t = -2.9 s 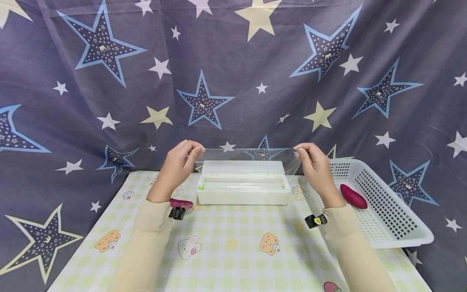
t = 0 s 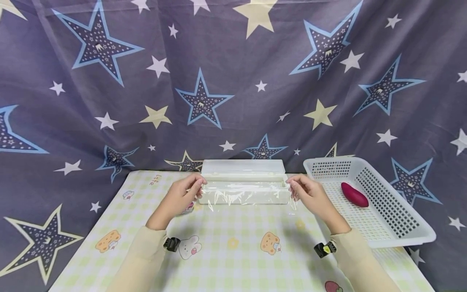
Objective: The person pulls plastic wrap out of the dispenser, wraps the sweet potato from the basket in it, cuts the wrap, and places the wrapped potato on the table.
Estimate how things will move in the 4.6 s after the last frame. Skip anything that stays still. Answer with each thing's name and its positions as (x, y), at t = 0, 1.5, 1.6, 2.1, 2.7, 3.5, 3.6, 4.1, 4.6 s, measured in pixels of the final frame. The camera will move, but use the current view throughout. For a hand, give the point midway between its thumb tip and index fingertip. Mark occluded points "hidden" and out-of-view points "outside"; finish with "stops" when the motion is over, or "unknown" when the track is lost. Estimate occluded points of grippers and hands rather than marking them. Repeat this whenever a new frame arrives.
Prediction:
clear plastic wrap sheet: (246, 193) (245, 221) (245, 222) (245, 227) (245, 231) (247, 235) stops
left hand: (200, 182) (207, 235) (207, 238) (206, 248) (204, 258) (206, 246) (207, 241) (209, 227) (213, 225)
right hand: (282, 183) (277, 236) (276, 239) (274, 249) (276, 254) (276, 242) (278, 237) (288, 215) (308, 191)

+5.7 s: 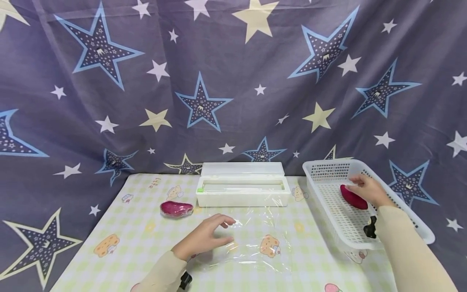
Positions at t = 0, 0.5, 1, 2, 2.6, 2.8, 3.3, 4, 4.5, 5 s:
purple sweet potato: (353, 198) (352, 197) (351, 196) (349, 193) (339, 184) (334, 181) (320, 176) (294, 183) (278, 198) (262, 211)
left hand: (228, 229) (238, 231) (244, 234) (249, 232) (238, 220) (233, 216) (224, 212) (229, 213) (235, 212) (241, 211)
right hand: (340, 182) (345, 189) (347, 193) (343, 195) (334, 187) (329, 183) (315, 178) (291, 185) (275, 199) (260, 212)

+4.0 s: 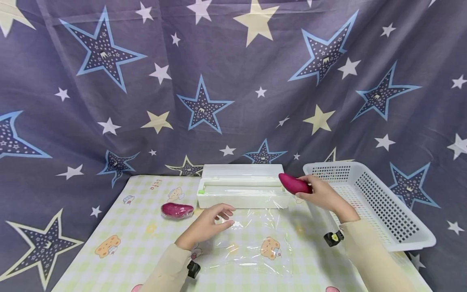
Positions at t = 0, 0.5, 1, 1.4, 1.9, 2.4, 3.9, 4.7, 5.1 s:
purple sweet potato: (295, 185) (279, 200) (263, 212) (253, 219) (247, 225) (245, 239) (245, 249) stops
left hand: (229, 214) (236, 214) (241, 212) (242, 218) (236, 224) (233, 238) (220, 243) (215, 263) (215, 259)
right hand: (291, 186) (276, 201) (260, 213) (252, 218) (251, 224) (248, 239) (263, 253) (266, 268) (266, 263)

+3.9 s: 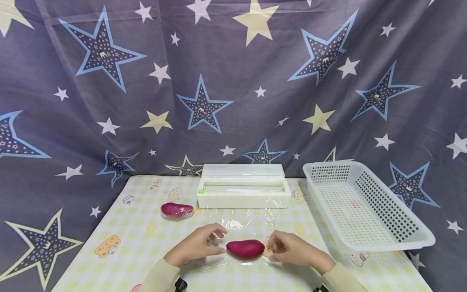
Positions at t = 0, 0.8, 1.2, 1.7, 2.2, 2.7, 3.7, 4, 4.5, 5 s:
clear plastic wrap sheet: (246, 232) (245, 233) (245, 231) (246, 229) (246, 226) (245, 221) (246, 217) (245, 217) (245, 218) (243, 214)
purple sweet potato: (245, 248) (245, 248) (245, 248) (245, 248) (245, 244) (244, 238) (244, 232) stops
left hand: (220, 242) (215, 263) (215, 259) (219, 247) (222, 241) (222, 233) (231, 222) (239, 232) stops
right hand: (263, 252) (266, 268) (266, 263) (265, 255) (259, 242) (257, 231) (255, 228) (257, 228) (269, 224) (245, 229)

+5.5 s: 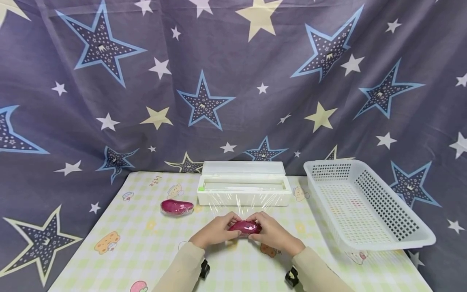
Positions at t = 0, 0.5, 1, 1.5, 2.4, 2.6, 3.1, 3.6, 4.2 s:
purple sweet potato: (244, 227) (244, 223) (243, 218) (244, 215) (245, 211) (245, 211) stops
left hand: (236, 226) (234, 219) (232, 215) (238, 215) (238, 208) (238, 206) stops
right hand: (242, 228) (242, 222) (242, 216) (240, 213) (253, 206) (249, 204) (244, 206) (247, 206) (253, 198)

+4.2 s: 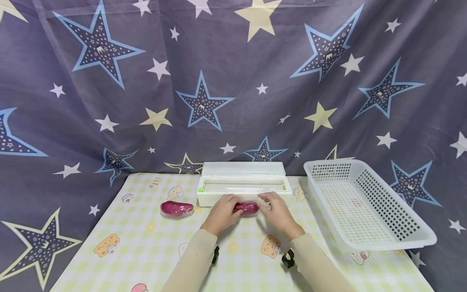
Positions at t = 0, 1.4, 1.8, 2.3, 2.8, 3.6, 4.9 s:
green slide cutter: (201, 190) (201, 190) (201, 190) (201, 190) (205, 190) (212, 190) (220, 190)
left hand: (237, 205) (216, 189) (201, 188) (201, 189) (203, 190) (207, 191) (214, 191)
right hand: (253, 198) (277, 190) stops

